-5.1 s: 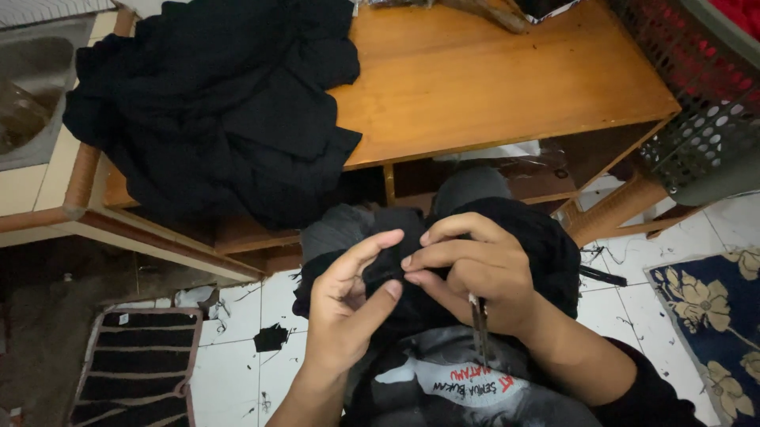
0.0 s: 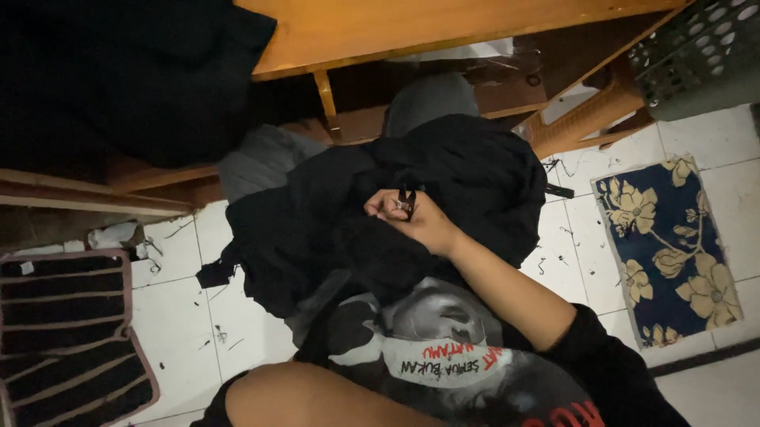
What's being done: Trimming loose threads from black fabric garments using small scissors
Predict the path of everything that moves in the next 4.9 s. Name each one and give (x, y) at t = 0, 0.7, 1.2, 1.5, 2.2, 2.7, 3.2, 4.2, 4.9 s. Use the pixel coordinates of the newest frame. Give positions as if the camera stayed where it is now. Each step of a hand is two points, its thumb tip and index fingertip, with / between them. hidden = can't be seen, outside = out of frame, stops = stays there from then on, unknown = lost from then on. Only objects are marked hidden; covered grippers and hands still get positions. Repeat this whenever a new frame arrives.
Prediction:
small black thread snips: (406, 204) (433, 188) (422, 215) (411, 218) (418, 181) (402, 228) (418, 299) (417, 215) (432, 151)
black garment: (398, 213) (367, 187) (351, 194) (350, 193) (339, 209) (327, 213) (325, 205) (324, 218) (331, 224)
left hand: outside (354, 227)/(362, 202) (293, 214)/(310, 215) (264, 222)/(283, 219) (317, 254)/(315, 219) (261, 186)/(272, 204) (167, 169)/(195, 155) (264, 205)/(262, 206) (257, 208)/(269, 234)
right hand: (375, 216)/(407, 222) (386, 196)/(416, 202) (375, 233)/(417, 227) (370, 226)/(410, 224) (358, 187)/(394, 201) (349, 222)/(399, 233) (371, 261)/(404, 285) (346, 203)/(405, 219) (374, 191)/(417, 194)

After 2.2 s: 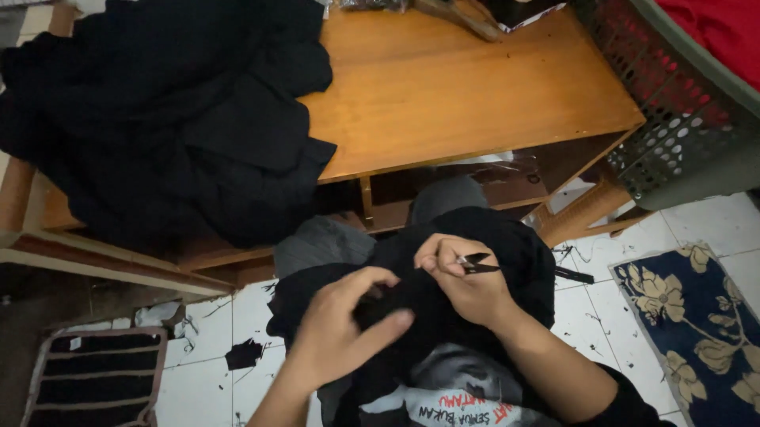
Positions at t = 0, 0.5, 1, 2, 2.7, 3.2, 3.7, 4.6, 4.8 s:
small black thread snips: (475, 263) (460, 299) (479, 359) (480, 291) (485, 242) (449, 305) (437, 263) (476, 287) (497, 270)
black garment: (416, 285) (403, 287) (402, 281) (407, 292) (411, 296) (420, 273) (400, 292) stops
left hand: (405, 320)/(396, 292) (357, 267)/(365, 281) (290, 255)/(306, 243) (358, 282)/(358, 282) (359, 285)/(365, 304) (400, 328)/(378, 324) (307, 370)/(280, 380) (268, 250)/(275, 244) (261, 252)/(275, 245)
right hand: (428, 267)/(458, 279) (416, 294)/(458, 303) (437, 326)/(466, 346) (425, 281)/(472, 294) (442, 271)/(475, 274) (398, 308)/(451, 315) (408, 272)/(441, 269) (449, 308)/(487, 297) (463, 276)/(501, 283)

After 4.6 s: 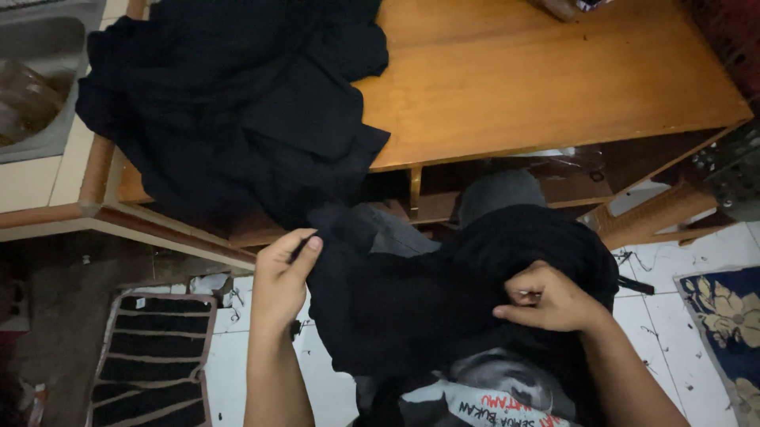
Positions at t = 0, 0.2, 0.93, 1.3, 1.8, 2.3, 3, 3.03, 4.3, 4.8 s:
small black thread snips: (530, 294) (557, 279) (505, 308) (525, 315) (500, 304) (526, 315) (554, 340) (554, 345) (574, 326) (550, 394)
black garment: (445, 291) (447, 292) (447, 301) (452, 310) (455, 306) (460, 305) (470, 298) (472, 298) (480, 308) (483, 299)
left hand: (319, 241)/(326, 234) (313, 243)/(326, 237) (340, 281)/(349, 263) (351, 271)/(370, 256) (366, 270)/(383, 255) (397, 283)/(384, 253) (438, 315)/(454, 314) (436, 312)/(453, 312) (438, 310)/(449, 309) (454, 327)/(460, 329)
right hand: (498, 313)/(542, 306) (517, 282)/(560, 293) (465, 321)/(505, 312) (462, 317)/(516, 316) (438, 310)/(493, 314) (460, 339)/(514, 336) (487, 321)/(541, 340) (487, 324)/(541, 342) (508, 321)/(543, 340) (479, 337)/(536, 362)

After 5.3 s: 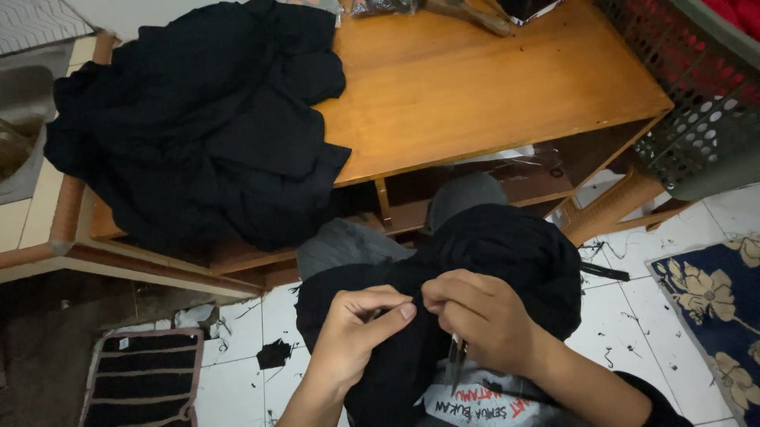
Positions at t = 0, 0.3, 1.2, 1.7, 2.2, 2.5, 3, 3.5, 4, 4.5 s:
small black thread snips: (456, 358) (473, 329) (473, 356) (457, 351) (505, 309) (530, 284) (443, 297) (469, 398) (413, 262) (488, 302)
black garment: (427, 279) (426, 280) (427, 281) (427, 281) (427, 293) (432, 299) (431, 300) (406, 309) (400, 323) (388, 295)
left hand: (413, 312)/(420, 308) (414, 312)/(420, 311) (411, 320)/(418, 318) (415, 313)/(422, 309) (396, 302)/(404, 303) (397, 313)/(404, 315) (317, 307)/(330, 299) (229, 312)/(248, 298) (256, 329)/(277, 328) (277, 306)/(256, 313)
right hand: (433, 310)/(442, 315) (439, 325)/(465, 327) (432, 325)/(461, 335) (435, 326)/(449, 326) (456, 304)/(482, 316) (467, 277)/(486, 289) (412, 319)/(428, 297) (435, 396)/(462, 380) (379, 277)/(388, 262) (435, 319)/(489, 305)

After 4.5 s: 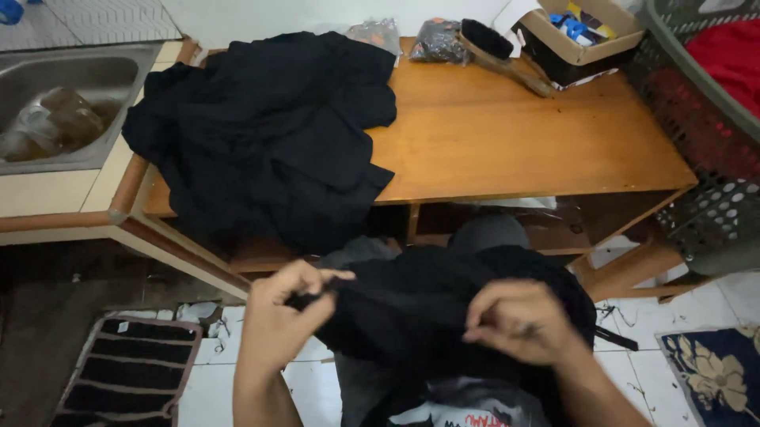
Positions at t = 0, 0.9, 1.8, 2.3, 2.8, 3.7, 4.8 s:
small black thread snips: (526, 329) (505, 287) (636, 293) (611, 279) (562, 269) (566, 316) (632, 265)
black garment: (433, 308) (434, 312) (424, 315) (425, 322) (454, 319) (455, 315) (466, 315)
left hand: (329, 302)/(313, 305) (305, 306)/(281, 309) (232, 287)/(207, 298) (241, 284)/(224, 304) (399, 323)/(400, 284) (373, 366)/(366, 365) (360, 376)/(362, 371)
right hand: (472, 339)/(527, 331) (472, 280)/(507, 292) (556, 296)/(608, 304) (540, 291)/(585, 303) (506, 293)/(545, 301) (526, 311)/(554, 322) (565, 276)/(594, 288)

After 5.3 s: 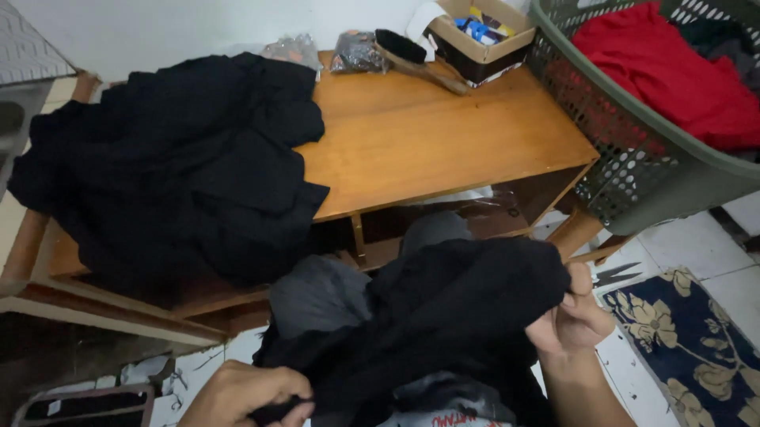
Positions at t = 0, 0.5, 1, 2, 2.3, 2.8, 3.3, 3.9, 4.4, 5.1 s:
small black thread snips: (610, 278) (597, 272) (567, 284) (513, 306) (504, 301) (527, 328) (496, 304) (535, 300) (541, 297) (522, 301)
black garment: (439, 314) (435, 318) (427, 321) (410, 324) (405, 330) (388, 336) (386, 337) (386, 339) (385, 339) (402, 338)
left hand: (306, 410)/(301, 404) (295, 402)/(296, 396) outside (349, 342)/(326, 321) (262, 333)/(239, 311) (238, 321)/(217, 303) (239, 325)/(226, 315) (240, 348)/(241, 322) (238, 327)/(239, 304) (288, 300)/(312, 305)
right hand: (563, 304)/(584, 303) (555, 301)/(571, 302) (539, 293)/(558, 298) (462, 345)/(506, 328) (468, 334)/(509, 318) (467, 319)/(521, 328) (453, 315)/(491, 320) (474, 312)/(512, 321) (472, 320)/(517, 322) (460, 316)/(509, 320)

